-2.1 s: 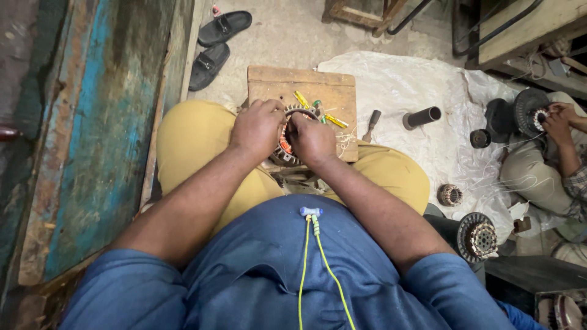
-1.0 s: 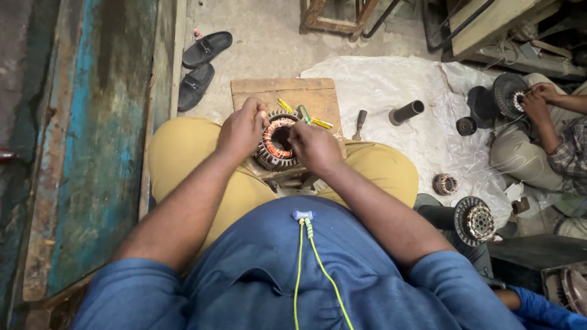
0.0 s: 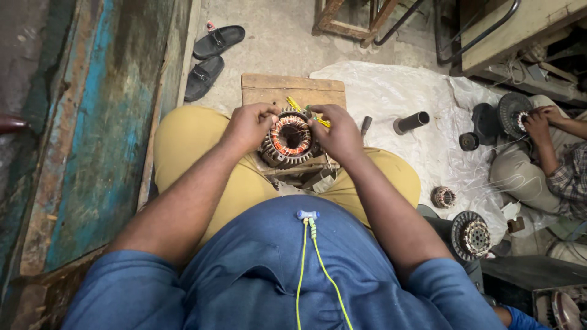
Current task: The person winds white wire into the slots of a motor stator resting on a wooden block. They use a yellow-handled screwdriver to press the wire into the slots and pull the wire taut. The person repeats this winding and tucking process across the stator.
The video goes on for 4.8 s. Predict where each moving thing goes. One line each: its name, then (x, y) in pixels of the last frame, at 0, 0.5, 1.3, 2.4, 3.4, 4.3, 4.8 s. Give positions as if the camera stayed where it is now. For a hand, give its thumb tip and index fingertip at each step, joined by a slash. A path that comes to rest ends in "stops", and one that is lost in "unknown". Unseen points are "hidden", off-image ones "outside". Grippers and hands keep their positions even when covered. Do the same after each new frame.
white winding thread: (295, 126) (291, 117) (284, 136) (285, 133) (282, 143) (336, 160) (370, 191)
left hand: (276, 119)/(278, 110) (279, 117)/(280, 112) (277, 116)/(276, 112) (279, 118)/(279, 114) (279, 113)/(277, 111) (277, 110)/(278, 109) (275, 107)/(276, 107)
right hand: (310, 124)/(314, 111) (300, 126)/(303, 124) (291, 142)/(285, 137) (294, 137)/(284, 132) (296, 152)/(289, 144) (341, 203)/(332, 187) (454, 291)/(429, 261)

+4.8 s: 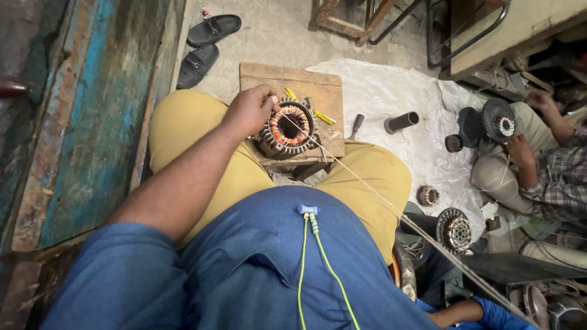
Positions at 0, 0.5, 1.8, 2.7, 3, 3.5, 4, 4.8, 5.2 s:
white winding thread: (367, 185) (371, 183) (341, 172) (369, 164) (365, 162) (367, 162) (375, 170) (289, 124) (287, 124)
thin wire needle: hidden hidden hidden hidden hidden hidden (274, 83) (287, 95) (292, 88)
left hand: (275, 99)/(275, 99) (274, 98)/(276, 99) (236, 65)/(238, 67) (215, 51)/(212, 54) (251, 103)/(239, 100) (275, 108)/(274, 105) (280, 106)/(277, 107) stops
right hand: (445, 282)/(422, 254) (486, 276)/(464, 250) (444, 234)/(444, 224) (288, 133)/(286, 126) (284, 134)/(285, 129) (285, 132)/(278, 128) (283, 134)/(285, 135) (290, 139)/(286, 138) (289, 140)/(286, 138)

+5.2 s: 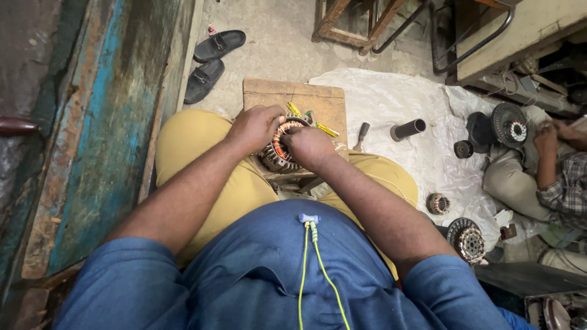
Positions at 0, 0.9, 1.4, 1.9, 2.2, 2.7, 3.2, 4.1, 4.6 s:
white winding thread: (290, 132) (281, 131) (281, 130) (387, 192) (385, 191) (385, 191) (391, 194) (381, 189) (382, 190)
thin wire needle: (293, 97) (274, 84) (282, 70) (299, 87) (294, 79) (321, 112) (314, 99) (309, 97) (309, 95)
left hand: (281, 119)/(280, 116) (270, 99)/(270, 94) (278, 90)/(278, 86) (299, 98)/(296, 97) (292, 99)/(290, 100) (294, 117)/(299, 113) (295, 111)/(298, 108) (295, 107)/(295, 105) (294, 106)/(294, 103)
right hand: (292, 147)/(289, 146) (289, 145)/(284, 143) (290, 145)/(284, 144) (288, 145)/(282, 144) (287, 143)/(282, 142) (286, 144)/(283, 142) (289, 144)/(283, 141) (290, 142)/(292, 139) (290, 145)/(282, 136)

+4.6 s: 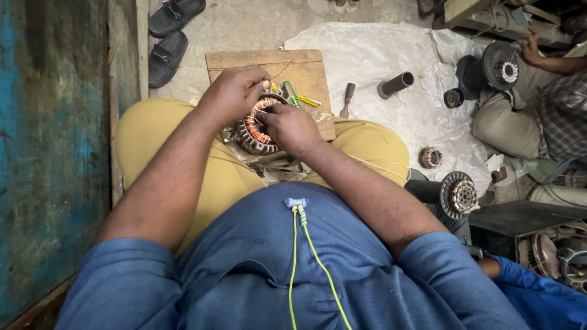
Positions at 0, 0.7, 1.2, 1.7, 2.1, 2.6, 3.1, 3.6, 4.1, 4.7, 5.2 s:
motor stator with copper windings: (262, 124) (263, 123) (262, 122) (261, 121) (261, 118) (257, 115) (265, 117) (277, 119) (267, 119) (262, 118) (261, 119)
left hand: (267, 84)/(267, 80) (268, 84)/(267, 80) (267, 83)/(266, 78) (245, 71)/(245, 72) (242, 106)/(248, 89) (239, 105)/(235, 96) (241, 87)/(244, 86) (246, 92)/(243, 92) (253, 120)/(250, 106) (248, 97)/(243, 92) (250, 97)/(245, 98)
right hand: (270, 127)/(261, 118) (267, 129)/(262, 125) (265, 129)/(260, 123) (271, 126)/(269, 122) (269, 119)/(270, 115) (266, 122)/(267, 113) (282, 126)/(279, 120) (302, 134)/(298, 126) (264, 121)/(261, 116) (268, 122)/(264, 118) (270, 117)/(269, 116)

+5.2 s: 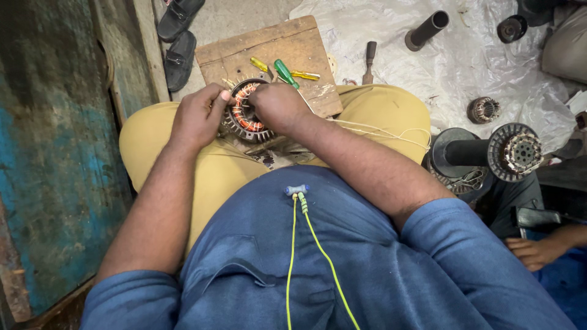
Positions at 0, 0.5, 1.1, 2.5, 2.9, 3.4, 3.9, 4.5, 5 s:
white winding thread: (374, 131) (375, 132) (385, 133) (385, 134) (393, 138) (401, 129) (311, 115) (311, 115) (379, 130)
yellow-handled screwdriver: (305, 75) (305, 75) (305, 75) (305, 75) (305, 75) (305, 75) (301, 74) (327, 72) (276, 106)
thin wire needle: hidden (214, 61) (213, 57) (237, 51) (230, 48) (206, 49) hidden hidden hidden
left hand: (228, 93)/(226, 94) (223, 86)/(223, 95) (222, 84)/(222, 93) (231, 74)/(224, 81) (226, 68)/(218, 74) (215, 66)/(213, 81) (197, 62)/(200, 73) (223, 100)/(220, 77) (228, 108)/(218, 93)
right hand: (261, 107)/(261, 106) (256, 110)/(254, 106) (262, 114)/(252, 112) (260, 116)/(253, 113) (263, 116)/(253, 113) (263, 99)/(253, 92) (307, 84)/(302, 69) (340, 70)/(330, 70) (283, 112)/(286, 101)

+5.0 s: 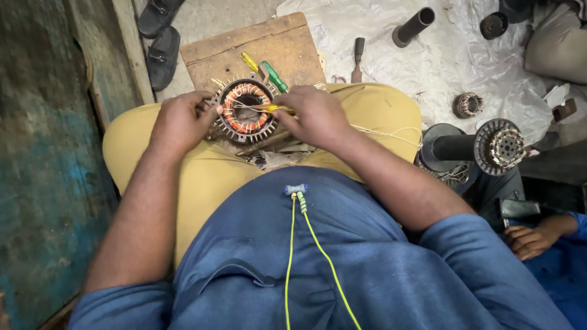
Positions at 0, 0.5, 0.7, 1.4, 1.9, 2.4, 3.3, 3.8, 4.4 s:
yellow-handled screwdriver: (270, 108) (255, 110) stops
left hand: (220, 110)/(210, 95) (215, 108)/(206, 103) (215, 107)/(203, 108) (207, 103)/(203, 95) (217, 107)/(211, 102) (216, 106)/(206, 106) (212, 110)/(208, 108) (216, 106)/(211, 103) (217, 106)/(211, 82)
right hand: (277, 114)/(280, 103) (263, 117)/(265, 105) stops

